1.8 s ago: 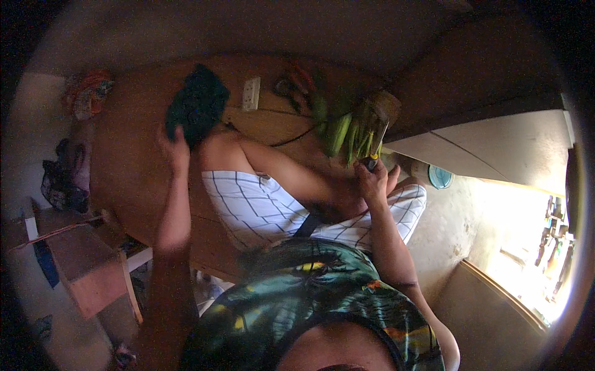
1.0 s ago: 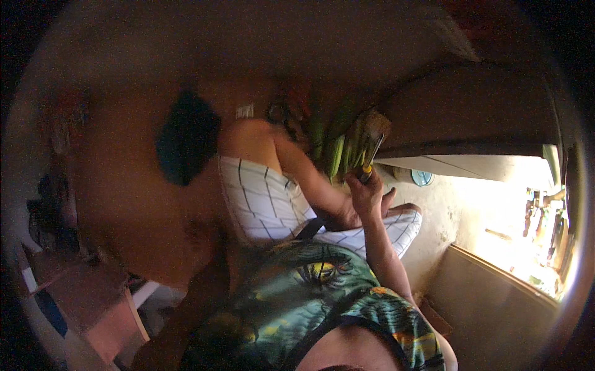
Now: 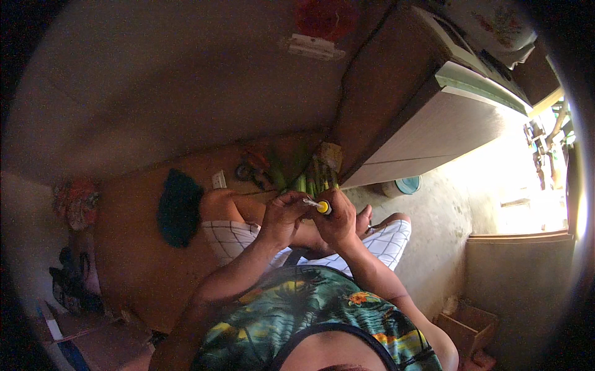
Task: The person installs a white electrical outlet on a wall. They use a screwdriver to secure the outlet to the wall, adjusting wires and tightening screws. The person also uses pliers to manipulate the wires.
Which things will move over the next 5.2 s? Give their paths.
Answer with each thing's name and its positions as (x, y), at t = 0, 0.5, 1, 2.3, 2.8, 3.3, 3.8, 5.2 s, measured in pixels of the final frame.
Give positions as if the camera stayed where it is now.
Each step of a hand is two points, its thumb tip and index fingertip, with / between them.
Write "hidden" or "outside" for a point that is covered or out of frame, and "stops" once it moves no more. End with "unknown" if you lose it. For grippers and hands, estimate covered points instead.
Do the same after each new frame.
black and yellow screwdriver: (323, 207) (306, 211) (308, 211) (341, 183) (342, 187) (354, 191) (356, 183) (329, 117)
white electrical outlet: (313, 47) (313, 47) (313, 47) (313, 47) (312, 49) (317, 50) (327, 44) (342, 22)
left hand: (306, 205)/(308, 199) (252, 166)/(257, 166) (258, 166)/(262, 166) (339, 141)/(343, 140) (295, 38)/(280, 31) (304, 44)/(299, 42) (305, 29)/(306, 34) outside/(350, 2)
right hand: (307, 208)/(321, 203) (315, 228)/(323, 211) (316, 228)/(324, 211) (335, 197)/(340, 179) (341, 202)/(346, 184) (350, 207)/(356, 190) (354, 200)/(356, 185) (339, 121)/(322, 127)

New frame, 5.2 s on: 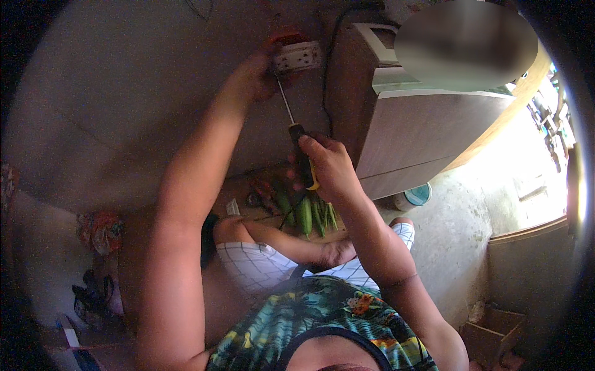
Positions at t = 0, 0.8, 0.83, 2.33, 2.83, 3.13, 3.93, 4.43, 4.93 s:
black and yellow screwdriver: (297, 135) (296, 130) (298, 129) (312, 127) (316, 117) (320, 116) (309, 122) (312, 140) (308, 138)
white electrical outlet: (298, 58) (302, 60) (303, 59) (311, 57) (307, 56) (310, 53) (309, 63) (299, 69) (300, 69)
left hand: (290, 39)/(302, 39) (288, 41)/(302, 39) (288, 42)/(303, 40) (300, 54)/(293, 43) (299, 53)/(295, 43) (299, 48)/(302, 37) (289, 54)/(309, 61) (282, 61)/(306, 69) (280, 59)/(308, 65)
right hand: (304, 136)/(295, 144) (303, 131)/(294, 136) (303, 131)/(294, 136) (320, 123)/(311, 125) (329, 117)/(314, 120) (332, 116)/(318, 119) (316, 121)/(303, 126) (316, 140)/(311, 143) (310, 140)/(303, 143)

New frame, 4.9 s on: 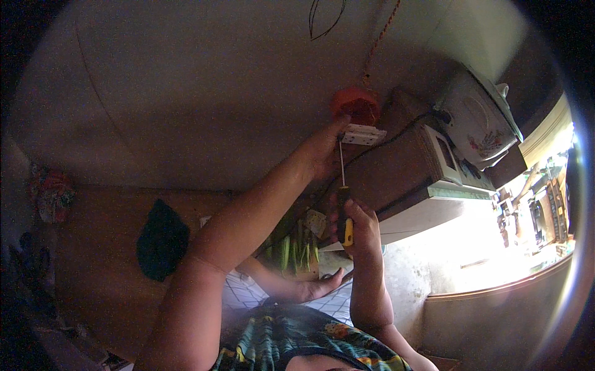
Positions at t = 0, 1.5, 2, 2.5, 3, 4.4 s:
black and yellow screwdriver: (344, 197) (341, 192) (350, 184) (353, 182) (355, 182) (361, 181)
left hand: (349, 117)/(363, 130) (352, 124)/(361, 130) (358, 116)/(364, 119) (357, 112)/(363, 117) (359, 110)/(357, 121) (358, 109)/(362, 116)
right hand: (348, 200)/(335, 198) (345, 196)/(338, 192) (356, 188)/(347, 185) (361, 184)/(353, 182) (365, 182)/(354, 181) (372, 183)/(362, 180)

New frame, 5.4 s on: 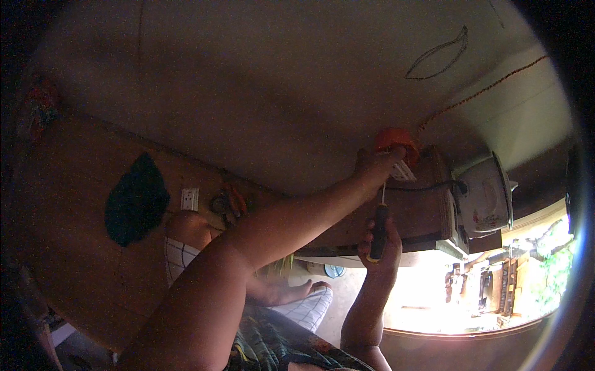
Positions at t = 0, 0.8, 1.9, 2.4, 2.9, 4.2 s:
black and yellow screwdriver: (381, 214) (378, 213) (374, 211) (370, 209) (377, 208) (384, 210)
left hand: (403, 151)/(398, 151) (386, 142)/(399, 149) (372, 172)/(371, 175) (352, 240)/(348, 245) (372, 237)/(373, 239) (385, 219)/(382, 224)
right hand: (390, 219)/(380, 209) (385, 217)/(373, 212) (379, 214)/(371, 210) (380, 211)/(367, 208) (388, 223)/(384, 216) (367, 251)/(386, 245)

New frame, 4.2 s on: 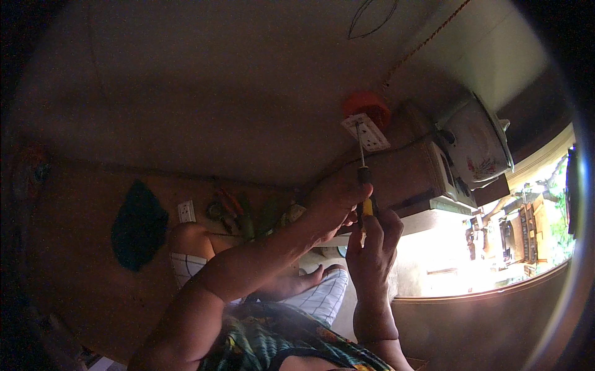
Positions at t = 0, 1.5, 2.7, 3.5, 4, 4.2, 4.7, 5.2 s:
black and yellow screwdriver: (364, 178) (364, 177) (363, 175) (348, 176) (354, 178) (354, 175) (346, 175) (374, 187)
white electrical outlet: (365, 133) (368, 134) (366, 128) (367, 125) (368, 125) (367, 125) (368, 122) (380, 130)
left hand: (368, 187)/(368, 194) (344, 123)/(366, 106) (335, 126)/(359, 101) (335, 128)/(357, 100) (337, 127)/(358, 97) (336, 127)/(357, 98) (350, 139)/(369, 110) (365, 152)/(381, 124)
right hand: (356, 225)/(372, 215) (365, 205)/(376, 195) (356, 207)/(369, 192) (345, 206)/(347, 198) (350, 203)/(345, 194) (363, 183)/(346, 188) (351, 189)/(339, 191) (375, 176)/(360, 174)

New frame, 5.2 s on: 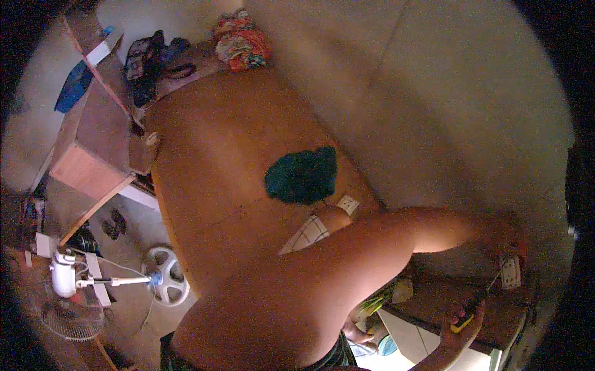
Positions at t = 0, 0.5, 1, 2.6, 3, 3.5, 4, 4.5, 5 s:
black and yellow screwdriver: (474, 309) (477, 306) (480, 301) (470, 285) (469, 286) (473, 288) stops
left hand: (490, 280)/(514, 268) (491, 276)/(514, 263) (492, 278)/(513, 265) (489, 249)/(511, 240) (490, 249)/(514, 239) (491, 250)/(515, 239) (493, 248)/(514, 240) (494, 249)/(514, 241) (465, 271)/(461, 281)
right hand: (482, 302)/(476, 292) (486, 301)/(478, 294) (485, 308)/(483, 297) (476, 287)/(469, 279) (475, 288)/(467, 281) (480, 290)/(471, 283) (482, 288)/(474, 282) (486, 287)/(483, 276) (484, 287)/(482, 275)

